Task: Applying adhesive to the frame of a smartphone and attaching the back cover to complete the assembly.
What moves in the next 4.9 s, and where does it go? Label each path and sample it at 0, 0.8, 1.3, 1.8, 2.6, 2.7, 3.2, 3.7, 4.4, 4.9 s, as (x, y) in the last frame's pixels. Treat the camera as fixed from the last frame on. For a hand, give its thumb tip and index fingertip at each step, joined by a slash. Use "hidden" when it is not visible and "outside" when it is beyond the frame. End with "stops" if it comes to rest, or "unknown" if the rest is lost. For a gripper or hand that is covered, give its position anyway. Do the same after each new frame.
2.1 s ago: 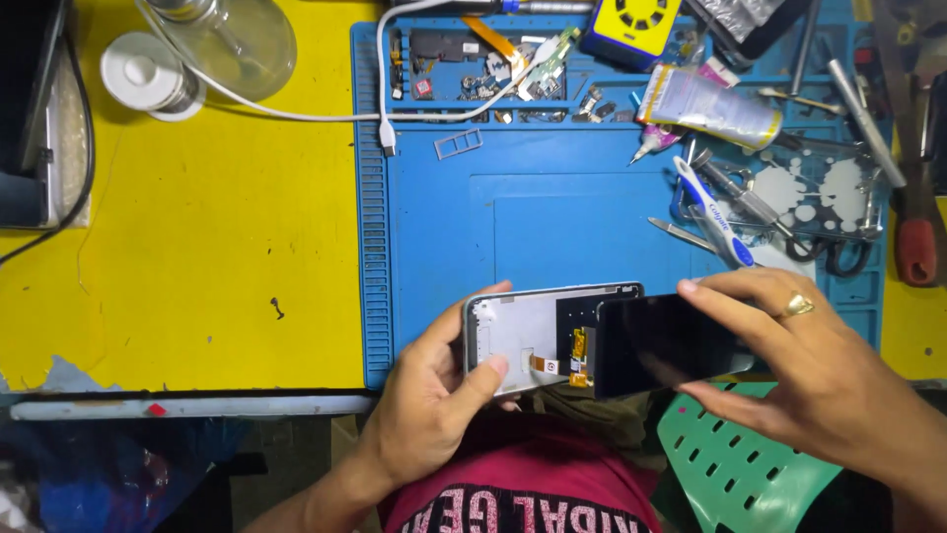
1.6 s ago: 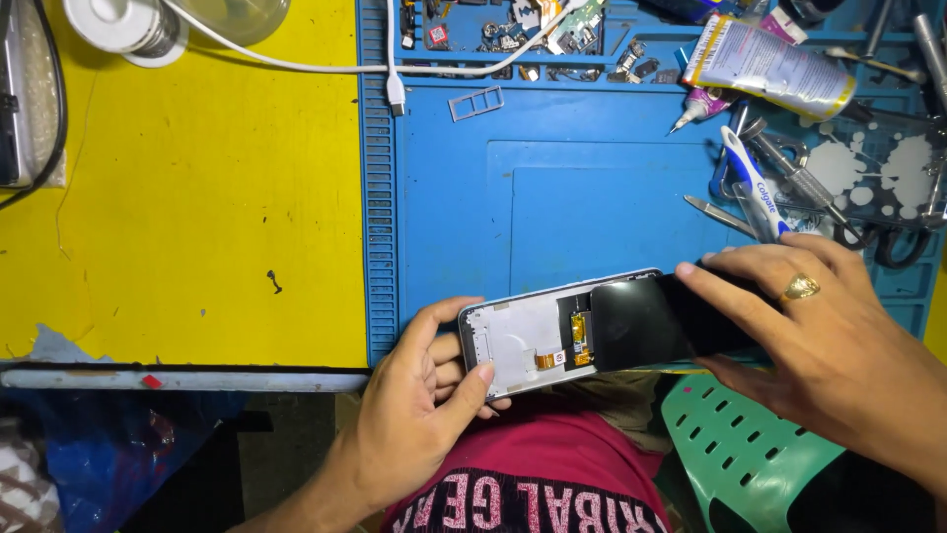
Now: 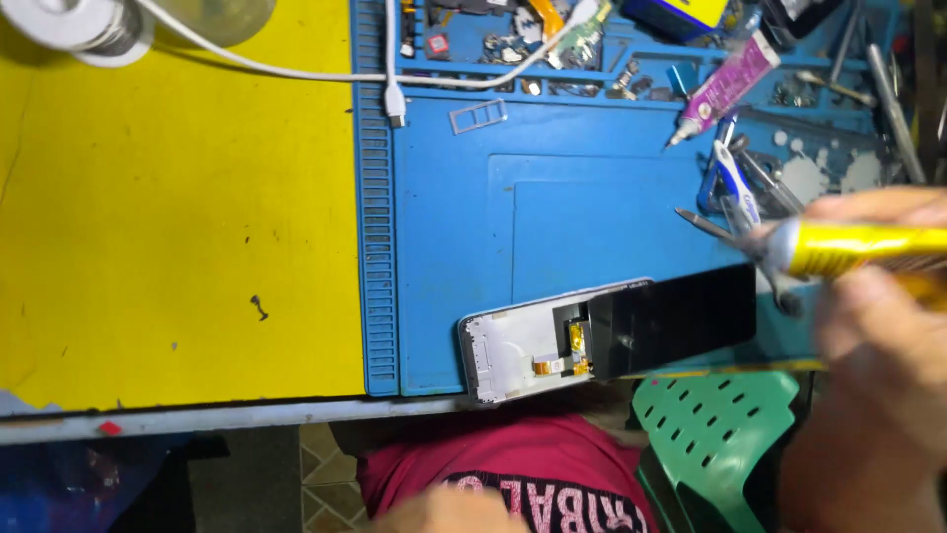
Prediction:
open smartphone frame: (559, 341) (559, 341) (559, 341) (525, 328) (467, 297) (466, 297) (468, 300) (464, 298) (469, 301) (480, 311)
yellow adhesive tube: (866, 249) (701, 369) (696, 353) (551, 385) (543, 387) (542, 387) (540, 390) (532, 390) (531, 399) (535, 410)
small black glue cap: (744, 244) hidden hidden (502, 239) stops
right hand: (857, 279)/(844, 207) (712, 373)/(684, 329) (706, 357)/(686, 311) (546, 380)/(548, 343) (542, 392)/(545, 353) (540, 391)/(543, 353) (541, 398)/(540, 357) (534, 399)/(531, 362) (537, 407)/(532, 374) (544, 413)/(538, 389)

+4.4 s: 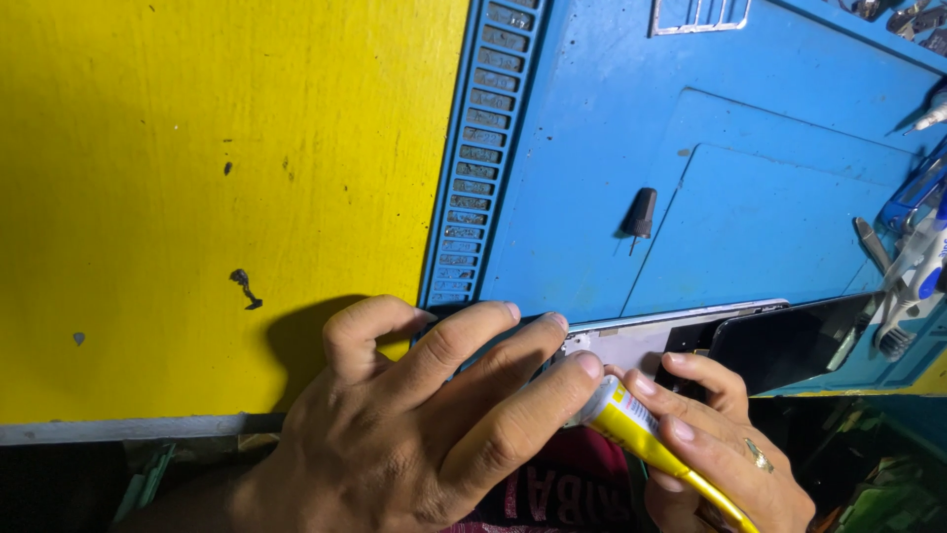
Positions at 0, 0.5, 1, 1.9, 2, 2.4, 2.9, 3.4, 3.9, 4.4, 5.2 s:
open smartphone frame: (658, 348) (661, 357) (667, 361) (668, 365) (669, 365) (669, 364) (668, 362) (666, 368) (664, 364) (671, 370) (661, 349)
yellow adhesive tube: (658, 452) (654, 460) (650, 472) (651, 482) (651, 483) (651, 488) (669, 486) (693, 468) (705, 462) (741, 491) (663, 439)
left hand: outside/(582, 361) (566, 400)/(582, 366) (568, 389)/(585, 364) (574, 387)/(586, 364) (573, 388)/(585, 365) (568, 380)/(587, 366) (567, 383)/(587, 364) (575, 387)/(587, 367) (583, 386)/(590, 365) (577, 384)/(596, 365) outside/(593, 361)
right hand: (669, 466)/(670, 423) (669, 468)/(665, 436) (660, 463)/(661, 451) (664, 476)/(658, 452) (665, 478)/(657, 454) (660, 490)/(654, 457) (689, 499)/(646, 458) (672, 459)/(632, 430) (697, 472)/(635, 422) (727, 500)/(678, 428) (648, 449)/(665, 408)

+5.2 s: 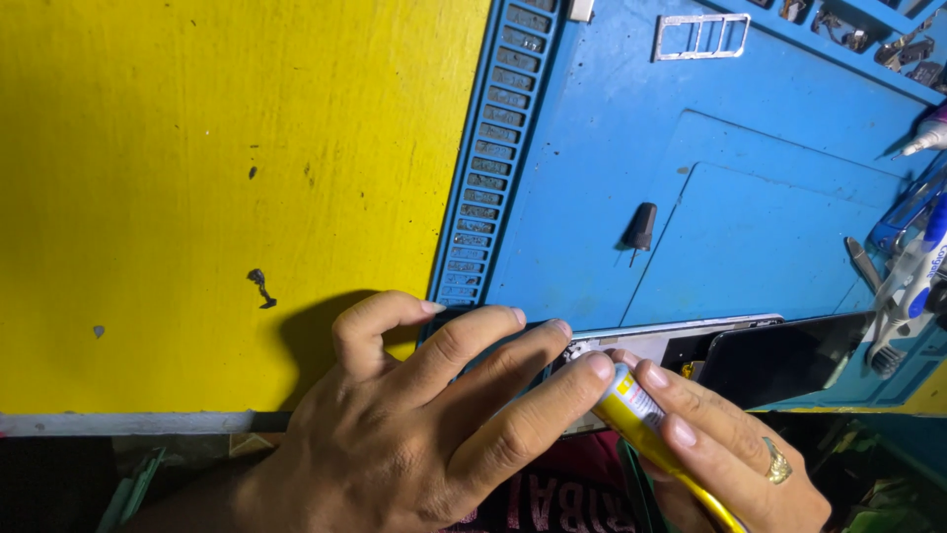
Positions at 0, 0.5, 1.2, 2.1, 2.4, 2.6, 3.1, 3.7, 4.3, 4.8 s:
open smartphone frame: (661, 352) (664, 347) (665, 340) (665, 346) (666, 346) (671, 349) (675, 347) (672, 365) (681, 363) (673, 376)
yellow adhesive tube: (661, 444) (658, 444) (681, 437) (686, 442) (696, 438) (703, 443) (705, 442) (723, 438) (789, 439) (735, 460)
left hand: outside/(597, 361) outside/(599, 358) outside/(595, 362) outside/(597, 364) outside/(595, 366) outside/(594, 363) outside/(593, 364) outside/(594, 363) outside/(601, 359) (590, 385)/(614, 367)
right hand: (647, 454)/(664, 413) (648, 471)/(661, 415) (678, 473)/(691, 410) (682, 474)/(696, 415) (700, 469)/(707, 411) (696, 464)/(715, 418) (693, 462)/(714, 416) (715, 459)/(732, 406) (777, 437)/(821, 405) (733, 458)/(731, 397)

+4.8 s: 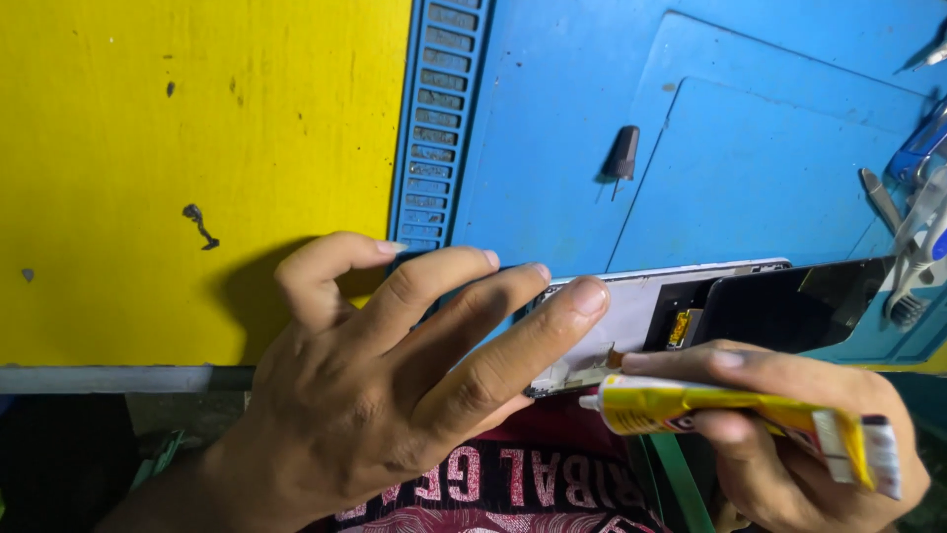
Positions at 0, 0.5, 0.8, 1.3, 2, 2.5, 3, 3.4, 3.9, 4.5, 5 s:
open smartphone frame: (651, 321) (647, 322) (648, 321) (648, 321) (645, 325) (646, 330) (652, 335) (664, 312) (689, 301) stops
black phone display panel: (792, 306) (792, 306) (792, 306) (792, 306) (792, 306) (792, 306) (792, 306) (792, 306) (821, 324) (874, 358) (704, 501)
yellow adhesive tube: (725, 415) (704, 407) (711, 408) (726, 407) (747, 405) (762, 409) (898, 442) outside outside outside (839, 369)
left hand: (564, 337)/(576, 305) (563, 344)/(575, 307) (561, 329)/(575, 308) (560, 341)/(569, 308) (553, 353)/(567, 308) (557, 353)/(559, 306) (534, 368)/(574, 301) (512, 383)/(631, 216) (808, 413)/(943, 317) (849, 418)/outside outside
right hand: (723, 413)/(722, 348) (690, 416)/(698, 356) (698, 413)/(702, 357) (706, 410)/(714, 354) (739, 401)/(725, 348) (757, 404)/(743, 351) outside outside outside outside (822, 364)/(808, 320)

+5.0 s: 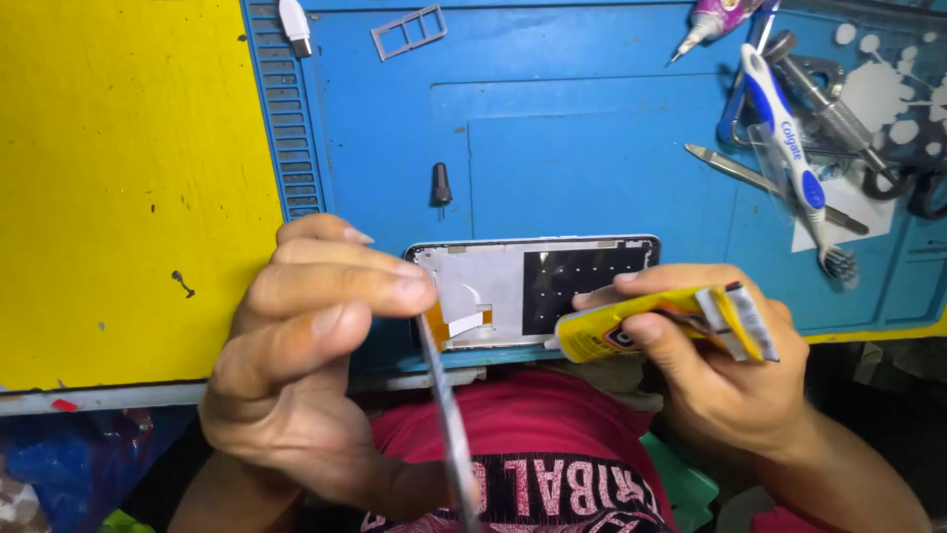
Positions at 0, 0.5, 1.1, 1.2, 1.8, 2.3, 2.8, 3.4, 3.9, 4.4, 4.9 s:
black phone display panel: (447, 415) (354, 391) (367, 404) (369, 408) (383, 377) (370, 380) (351, 395) (347, 384) (347, 386) (368, 380) (395, 393)
yellow adhesive tube: (658, 323) (621, 324) (641, 331) (643, 331) (670, 333) (700, 327) (737, 324) (755, 327) (750, 318) (736, 288) (638, 275)
left hand: (475, 468)/(354, 325) (284, 398)/(297, 374) (313, 391)/(303, 396) (308, 405)/(307, 398) (385, 342)/(338, 406) (314, 335)/(308, 403) (324, 377)/(271, 300) (279, 419)/(297, 378) (280, 416)/(298, 379) (308, 387)/(306, 373) (295, 376)/(321, 364)
right hand: (638, 320)/(630, 285) (592, 328)/(596, 287) (615, 332)/(626, 294) (620, 327)/(624, 294) (643, 327)/(647, 302) (675, 327)/(676, 297) (713, 326)/(717, 297) (728, 328)/(734, 301) (720, 315)/(725, 291) (704, 293)/(697, 250) (617, 271)/(602, 247)

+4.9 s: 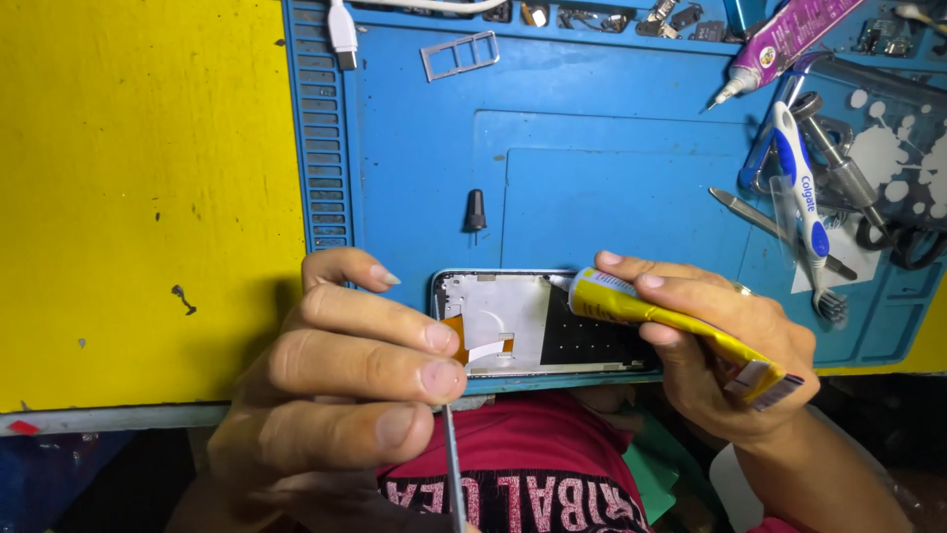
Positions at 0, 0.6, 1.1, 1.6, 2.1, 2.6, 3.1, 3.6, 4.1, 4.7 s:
black phone display panel: (451, 444) (458, 438) (452, 427) (445, 418) (424, 407) (417, 403) (424, 401) (426, 405) (629, 349) (607, 299)
yellow adhesive tube: (681, 324) (678, 322) (696, 334) (730, 342) (765, 344) (786, 362) (776, 375) (762, 394) (891, 382) (871, 348)
left hand: (382, 445)/(413, 433) (400, 431)/(413, 425) (388, 464)/(405, 433) (381, 455)/(379, 451) (381, 386)/(360, 408) (361, 431)/(354, 431) (395, 439)/(369, 422) (355, 402)/(356, 418) (632, 420)/(614, 277) (610, 347)/(661, 194)
right hand: (659, 318)/(644, 293) (657, 320)/(647, 292) (680, 325)/(669, 299) (710, 331)/(703, 305) (744, 315)/(740, 303) (787, 346)/(745, 321) (765, 384)/(760, 326) (743, 398)/(750, 346) (942, 384)/(865, 344) (904, 353)/(859, 318)

